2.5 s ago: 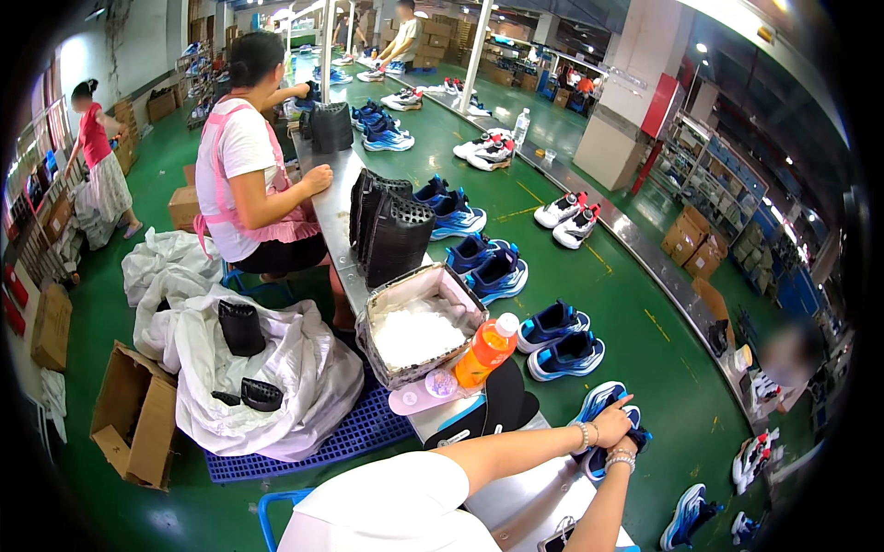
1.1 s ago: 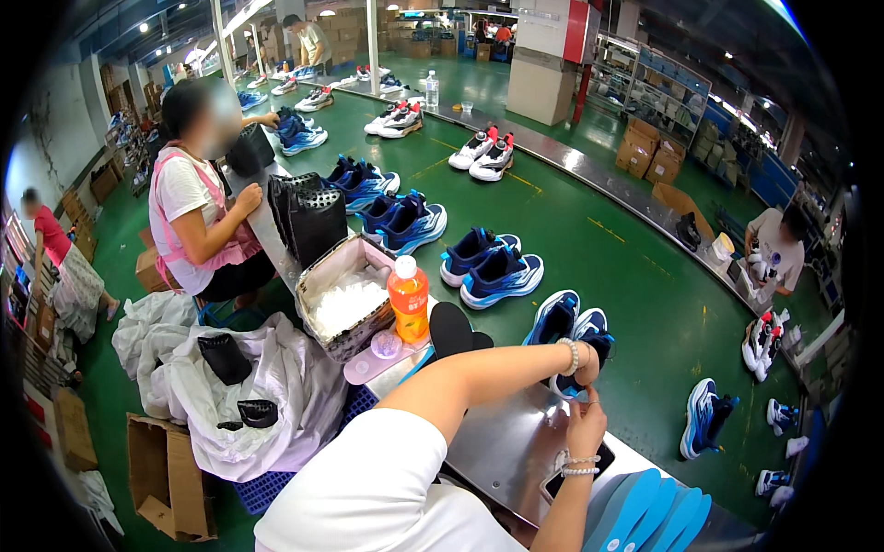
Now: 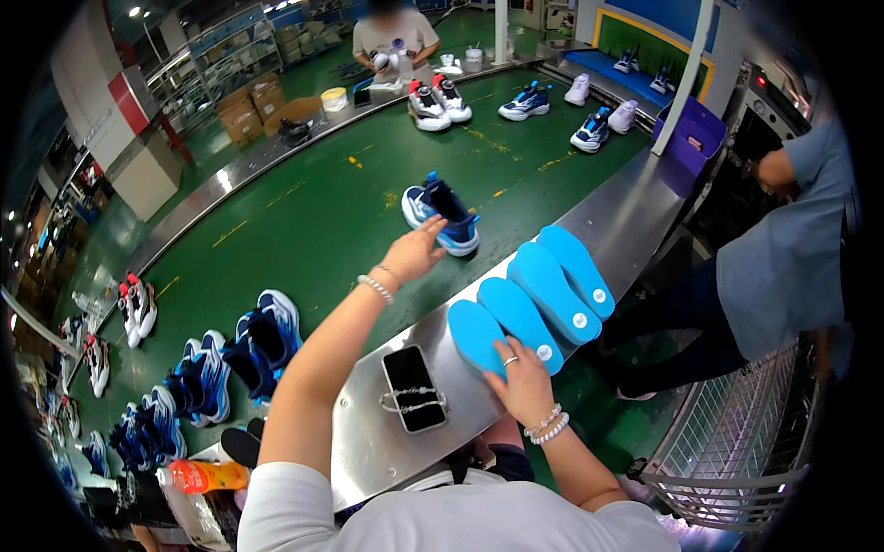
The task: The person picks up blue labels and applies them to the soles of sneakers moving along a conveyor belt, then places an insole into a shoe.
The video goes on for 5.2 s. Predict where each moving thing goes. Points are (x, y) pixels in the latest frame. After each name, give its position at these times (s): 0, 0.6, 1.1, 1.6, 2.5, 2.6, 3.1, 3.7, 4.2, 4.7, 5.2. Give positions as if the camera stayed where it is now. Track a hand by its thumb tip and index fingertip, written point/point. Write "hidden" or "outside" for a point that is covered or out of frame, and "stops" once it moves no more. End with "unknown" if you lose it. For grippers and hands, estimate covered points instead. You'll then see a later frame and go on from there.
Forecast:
navy and blue sneaker: (442, 219) (368, 285) (381, 299) (353, 305) (356, 304) (354, 305) (336, 306) (335, 304) (340, 305) (328, 315) (316, 322)
navy and blue sneaker: hidden (482, 195) (482, 195) (482, 195) (482, 195) (482, 195) (482, 195) (482, 195) (482, 195) (482, 195) (461, 212)
light blue insole: (477, 335) (480, 334) (397, 285) hidden hidden hidden hidden hidden hidden hidden hidden
left hand: (441, 252)/(440, 223) (394, 309)/(379, 302) (377, 249)/(375, 253) (358, 274)/(352, 260) (351, 279)/(350, 260) (351, 278)/(349, 259) (378, 286)/(379, 284) (377, 276)/(373, 281) (380, 288)/(373, 295) (363, 283)/(356, 297) (325, 281)/(333, 292)
right hand: (490, 377)/(500, 345) (501, 373)/(501, 333) (432, 300)/(436, 291) (381, 278)/(384, 273) (362, 278)/(364, 270) (361, 280)/(363, 272) (368, 327)/(370, 308) (365, 326)/(370, 315) (430, 303)/(431, 285) (511, 197)/(512, 172) (497, 212)/(492, 200)

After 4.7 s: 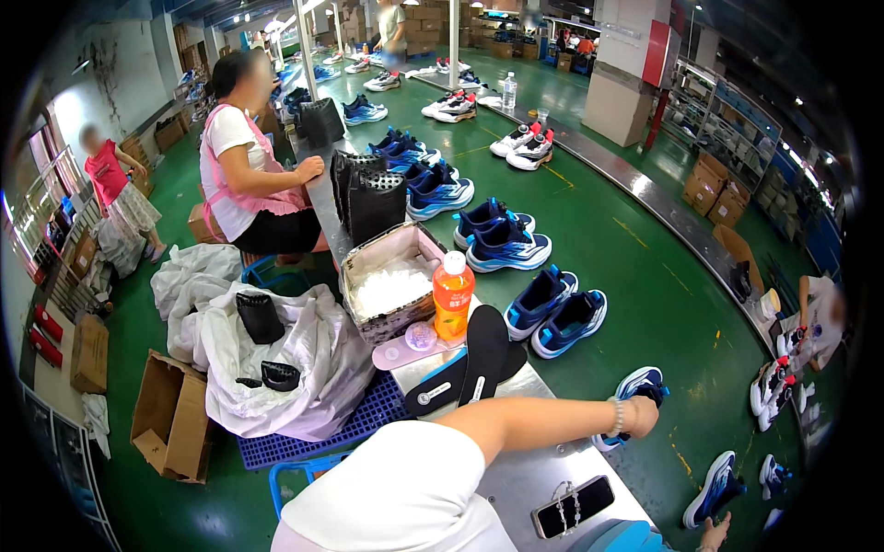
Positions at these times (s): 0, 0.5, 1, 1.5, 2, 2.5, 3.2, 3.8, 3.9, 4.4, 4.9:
navy and blue sneaker: (714, 490) (707, 489) (661, 451) (666, 431) (665, 419) (645, 432) (637, 423) (646, 414) (646, 413) (650, 408) (638, 414)
light blue insole: hidden hidden hidden outside outside outside (668, 467) hidden hidden hidden hidden
left hand: (654, 424)/(639, 418) (659, 392)/(647, 400) (668, 433)/(665, 430) (660, 463)/(663, 461) (658, 445)/(664, 441) (667, 412)/(659, 401) (649, 396)/(649, 393) (645, 397)/(650, 396) stops
right hand: (708, 519)/(728, 512) (697, 512)/(708, 505) (666, 539)/(686, 526) outside outside outside (665, 459)/(654, 461) (643, 400)/(640, 403) (643, 402)/(641, 405) (637, 406)/(632, 409) (641, 409)/(636, 412)

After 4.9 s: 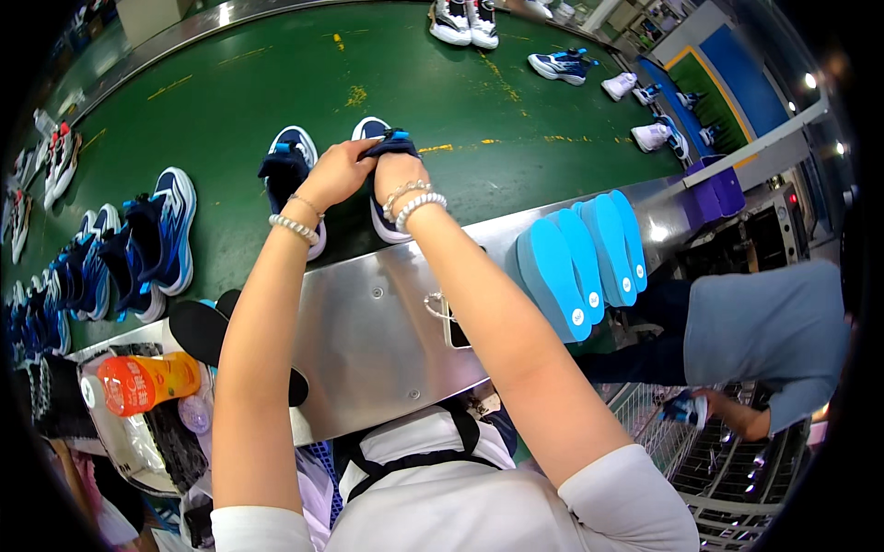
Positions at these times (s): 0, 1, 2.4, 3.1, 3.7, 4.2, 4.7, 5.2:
navy and blue sneaker: (387, 172) (378, 179) (335, 183) (278, 195) stops
navy and blue sneaker: hidden hidden (594, 138) (570, 129) (450, 176) (404, 180) (387, 176) (381, 183)
light blue insole: (557, 279) (557, 279) (557, 279) (557, 279) (557, 279) (560, 280) (464, 201) hidden
left hand: (372, 160)/(378, 146) (378, 184)/(378, 184) (320, 195)/(317, 198) (545, 140)/(548, 113) (453, 202)/(432, 185) (416, 159)/(375, 121) (376, 140)/(371, 135) (381, 149)/(374, 147)
right hand: (383, 164)/(383, 170) (502, 306)/(493, 295) (544, 267)/(555, 245) (530, 276)/(543, 250) (544, 289)/(565, 258) (555, 294)/(571, 247) (504, 220)/(503, 198) (412, 177)/(415, 166)

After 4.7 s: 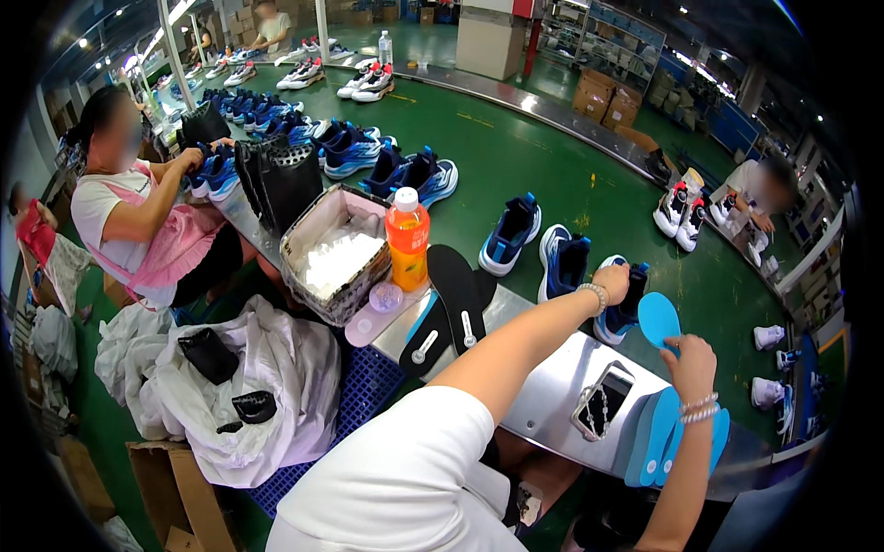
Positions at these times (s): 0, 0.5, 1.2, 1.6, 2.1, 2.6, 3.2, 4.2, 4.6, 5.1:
navy and blue sneaker: (619, 299) (616, 296) (611, 292) (617, 292) (611, 295) (591, 281) (601, 290) (647, 304) stops
navy and blue sneaker: hidden hidden hidden hidden hidden hidden (722, 351) (657, 316) (634, 309) (630, 302)
light blue insole: hidden hidden (689, 437) (689, 437) (689, 437) (689, 437) (689, 437) (689, 437) (685, 431) (700, 418)
left hand: (622, 278)/(620, 274) (621, 286)/(617, 282) (604, 284)/(610, 277) (605, 279)/(609, 272) (594, 281)/(595, 278) (580, 269)/(581, 252) (574, 287)/(567, 279) (634, 304)/(629, 297) (639, 306)/(635, 297) (634, 281)/(648, 248)
right hand: (665, 357)/(671, 345) (628, 312)/(633, 308) (604, 288)/(604, 288) (601, 283)/(599, 285) (676, 403)/(685, 400) (653, 425)/(670, 419) (660, 424)/(676, 419) (649, 343)/(660, 330) (676, 445)/(696, 436) (686, 431)/(715, 416)

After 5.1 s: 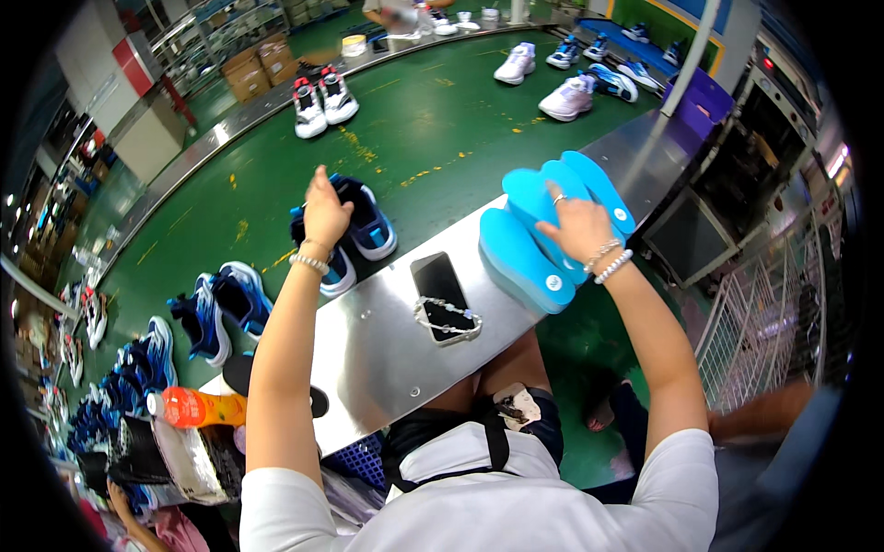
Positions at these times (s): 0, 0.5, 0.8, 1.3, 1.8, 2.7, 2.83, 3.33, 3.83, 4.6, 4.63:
navy and blue sneaker: (363, 217) (373, 222) (358, 229) (351, 223) (367, 218) (359, 228) (344, 235) (337, 236) (336, 239) (319, 249) (319, 249)
light blue insole: (536, 210) (390, 197) hidden hidden hidden hidden hidden hidden hidden hidden hidden
left hand: (346, 201)/(323, 167) (336, 205)/(334, 190) (327, 216)/(324, 194) (328, 222)/(328, 201) (332, 222)/(331, 200) (334, 219)/(337, 214) (335, 232)/(336, 231) (334, 239)/(332, 238) (343, 249)/(337, 250) (349, 388)/(337, 366) (347, 394)/(339, 373)
right hand: (541, 228)/(552, 185) (374, 201)/(381, 209) (343, 223)/(350, 217) (332, 226)/(340, 223) (325, 227)/(332, 208) (452, 276)/(448, 272) (495, 288)/(490, 284) (504, 292)/(501, 289) (504, 294)/(506, 286) (529, 288)/(526, 288) (528, 288)/(525, 287)

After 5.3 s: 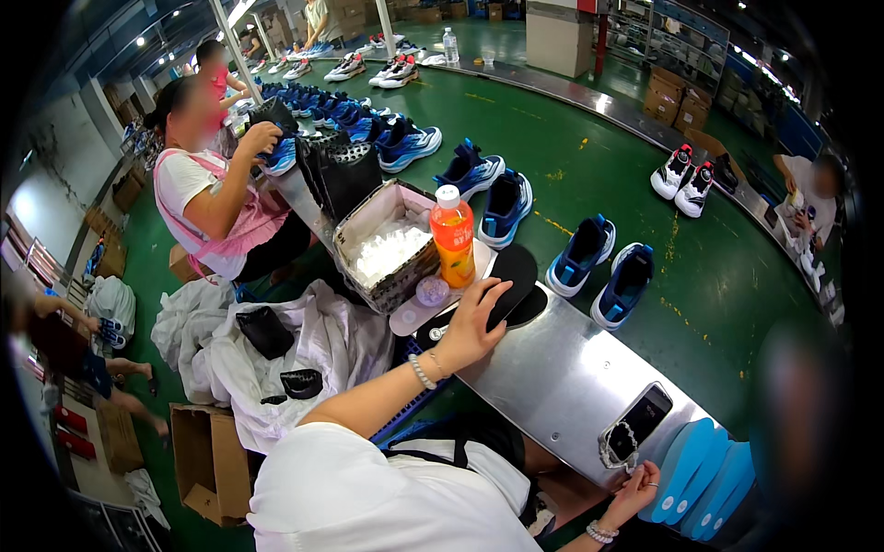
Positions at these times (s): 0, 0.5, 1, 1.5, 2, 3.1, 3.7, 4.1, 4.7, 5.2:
black insole: (492, 293) (501, 316) (536, 330) stops
smartphone with beaded strap: (637, 424) (637, 424) (637, 424) (637, 424) (637, 424) (637, 424) (649, 411) (579, 360) (519, 308) (527, 305)
left hand: (503, 326)/(508, 286) (525, 361)/(541, 338) (617, 427)/(638, 410) (635, 397)/(636, 399) (623, 433)/(647, 418) (631, 378)/(640, 363) (614, 435)/(645, 397) (562, 383)/(580, 339) (522, 323)/(516, 280) (505, 308)/(505, 288)
right hand: (642, 467)/(643, 463) (634, 468)/(646, 461) (629, 464)/(634, 455) (643, 446)/(652, 438) (637, 441)/(639, 433) (646, 470)/(655, 460) (615, 496)/(616, 488) (625, 483)/(622, 475) (614, 480)/(611, 470) (615, 488)/(617, 477)

